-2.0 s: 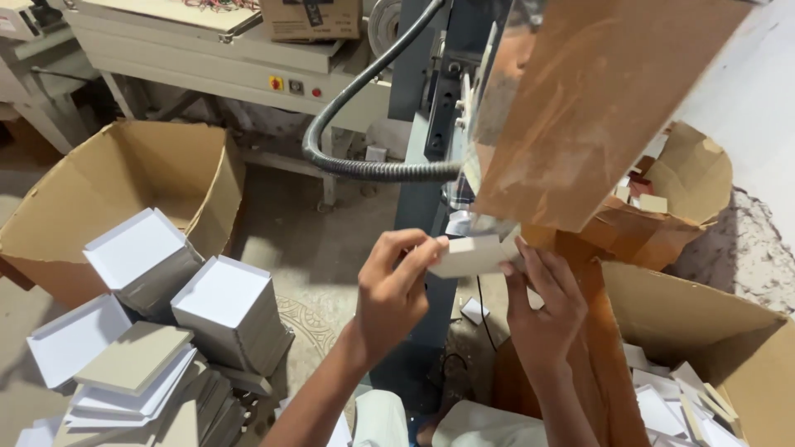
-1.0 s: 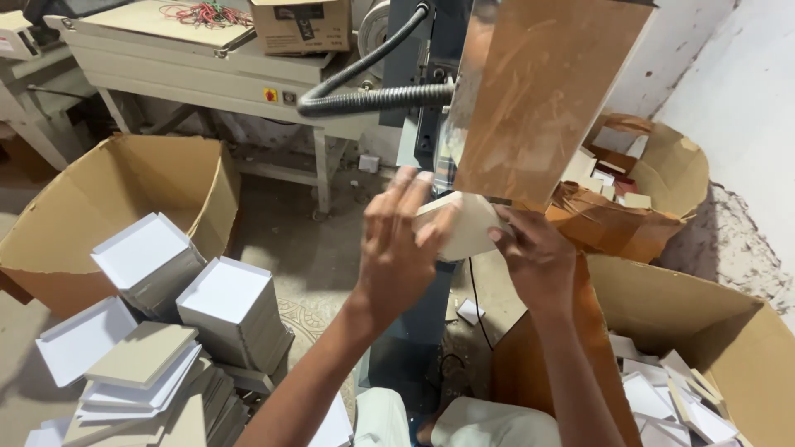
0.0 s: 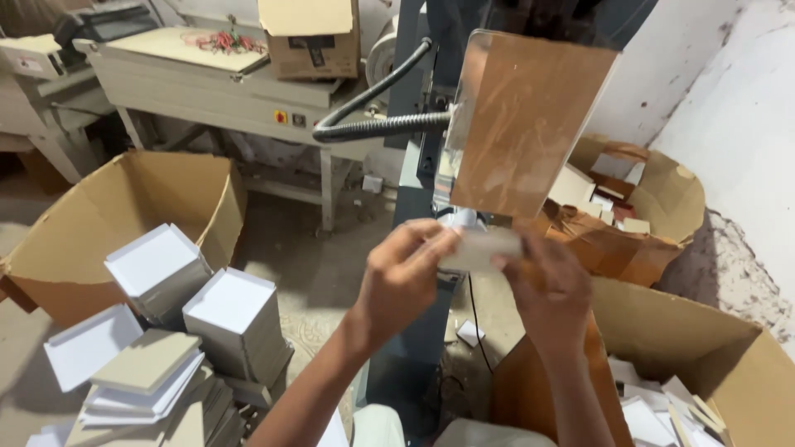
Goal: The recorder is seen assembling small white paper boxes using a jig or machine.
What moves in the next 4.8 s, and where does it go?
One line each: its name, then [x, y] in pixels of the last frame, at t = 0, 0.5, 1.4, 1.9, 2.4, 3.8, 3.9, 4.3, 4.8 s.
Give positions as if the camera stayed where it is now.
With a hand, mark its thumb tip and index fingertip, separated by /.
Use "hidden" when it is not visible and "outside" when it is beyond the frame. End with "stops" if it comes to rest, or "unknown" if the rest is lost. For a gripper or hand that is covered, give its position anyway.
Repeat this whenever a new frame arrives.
small white paper box: [478, 250] [458, 239] [478, 375] outside stops
small white paper box: [333, 432] [333, 432] [333, 432] [306, 428] [411, 423] [455, 242] [459, 246] [470, 239] [446, 241]
left hand: [433, 247]/[460, 230] [412, 237]/[428, 211] [417, 441]/[403, 297] outside [373, 415]/[370, 401] [423, 228]/[433, 212] [421, 228]/[432, 212] [444, 249]/[446, 243] [406, 234]/[422, 212]
right hand: [494, 260]/[515, 225] [495, 241]/[501, 224] outside/[551, 316] outside [467, 430]/[486, 377] [491, 242]/[498, 221] [491, 245]/[493, 226] [487, 256]/[489, 234] [481, 244]/[485, 226]

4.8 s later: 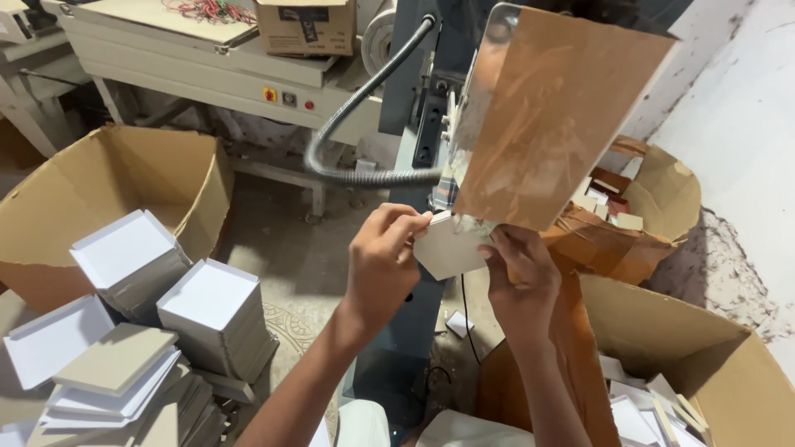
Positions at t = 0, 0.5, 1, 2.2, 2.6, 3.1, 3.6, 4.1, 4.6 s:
small white paper box: [451, 246] [457, 248] [473, 286] [503, 374] [505, 387] [659, 432] hidden hidden hidden
small white paper box: [320, 435] [320, 435] [320, 435] [320, 435] [320, 435] [320, 435] [305, 421] [297, 435] [298, 433]
left hand: [410, 236]/[428, 215] [424, 233]/[435, 214] [439, 313]/[418, 226] outside/[438, 290] outside/[445, 303] outside/[378, 394] outside/[315, 442] outside outside/[312, 446]
right hand: [486, 250]/[492, 231] [486, 253]/[494, 228] [493, 311]/[492, 299] outside/[578, 326] outside/[583, 343] outside/[697, 438] outside outside/[516, 430] outside/[526, 443]

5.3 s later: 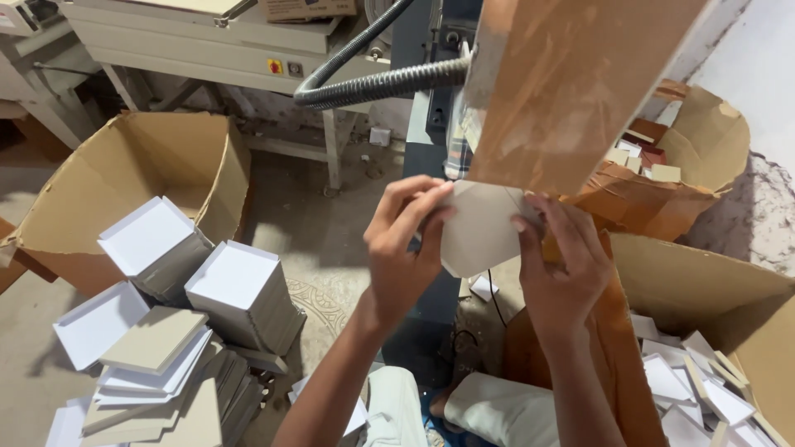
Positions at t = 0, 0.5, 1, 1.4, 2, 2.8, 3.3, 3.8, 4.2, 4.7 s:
small white paper box: [481, 227] [469, 214] [467, 214] [472, 222] [463, 220] [468, 227] [468, 224] [464, 220] [474, 238] [512, 364]
left hand: [445, 204]/[448, 184] [437, 201]/[447, 186] [421, 209]/[438, 187] [421, 211]/[439, 188] [423, 211]/[442, 188] [426, 225]/[437, 205] [420, 210]/[432, 190] [421, 206]/[429, 192] [447, 246]/[423, 190] [462, 410]/[411, 268]
right hand: [520, 221]/[538, 199] [514, 218]/[529, 204] [512, 222]/[533, 200] [512, 221]/[540, 193] [509, 224]/[533, 197] [510, 225]/[578, 181] [514, 217]/[543, 198] [508, 213]/[526, 195] [515, 256]/[549, 207] [550, 427]/[605, 336]

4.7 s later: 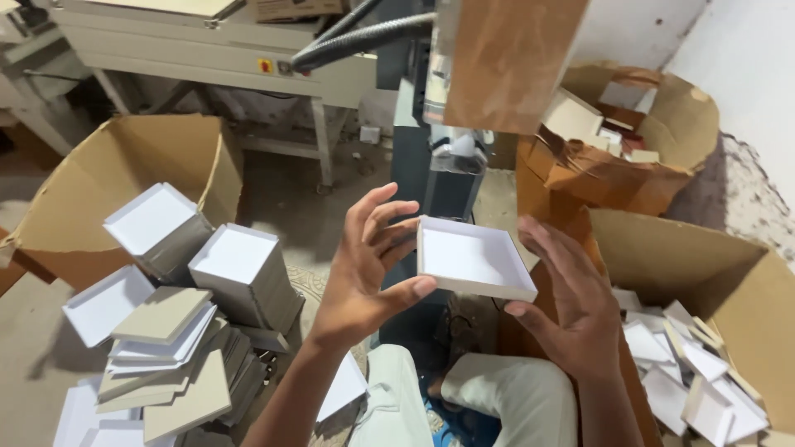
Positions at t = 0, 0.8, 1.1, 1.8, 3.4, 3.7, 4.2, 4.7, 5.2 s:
small white paper box: [473, 260] [476, 269] [449, 276] [461, 290] [633, 316] stops
small white paper box: [343, 385] [343, 385] [343, 385] [343, 385] [343, 385] [343, 385] [328, 353] [326, 357] [441, 157]
left hand: [431, 284]/[388, 187] [425, 272]/[430, 250] [416, 280]/[423, 263] [435, 365]/[399, 234] [465, 289]/[476, 283] [372, 378]/[368, 355] [338, 404]/[336, 394] [340, 390]/[342, 377] [420, 177]/[418, 151]
right hand: [504, 302]/[542, 225] [515, 286]/[524, 257] [491, 300]/[498, 267] [505, 335]/[505, 315] [709, 374]/[701, 359] [624, 382]/[644, 373] [568, 383]/[587, 368] [519, 383]/[520, 363] [467, 194]/[487, 160]

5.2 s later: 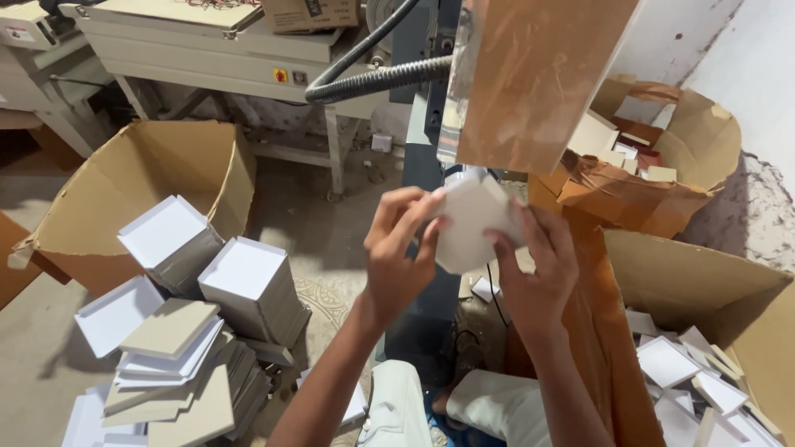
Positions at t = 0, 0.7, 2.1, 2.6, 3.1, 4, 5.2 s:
small white paper box: [473, 223] [452, 189] [459, 206] [488, 200] [468, 205] [466, 279] [513, 325]
left hand: [440, 218]/[440, 192] [430, 188]/[443, 168] [425, 195]/[440, 176] [459, 208]/[469, 196] [434, 199]/[441, 175] [435, 336]/[419, 214] [439, 398]/[406, 260]
right hand: [489, 234]/[512, 201] [489, 203]/[500, 182] [495, 211]/[501, 189] [495, 216]/[510, 188] [499, 209]/[509, 185] [493, 331]/[491, 310] [548, 399]/[589, 283]

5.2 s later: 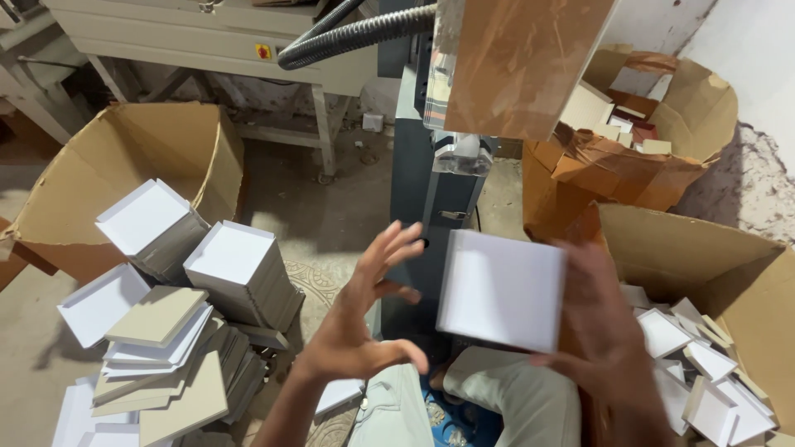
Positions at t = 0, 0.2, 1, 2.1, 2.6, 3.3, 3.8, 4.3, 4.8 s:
small white paper box: [502, 291] [713, 336] [721, 387] stops
small white paper box: [338, 395] [320, 375] [321, 362] [431, 260] [441, 171] [441, 169] [454, 165] [436, 169] [435, 170]
left hand: [428, 365]/[394, 228] [356, 384]/[347, 350] [318, 391]/[322, 383] [416, 253]/[405, 226] [414, 167]/[428, 145] [403, 164]/[420, 145] [434, 180]/[442, 165] [393, 166]/[407, 146] [405, 169]/[418, 141]
right hand: [537, 364]/[579, 250] [681, 401]/[702, 389] [551, 362]/[561, 339] [458, 275]/[470, 234] [485, 180]/[491, 164] [485, 182]/[488, 159] [485, 191]/[492, 164] [488, 178]/[488, 158] [483, 185]/[490, 158]

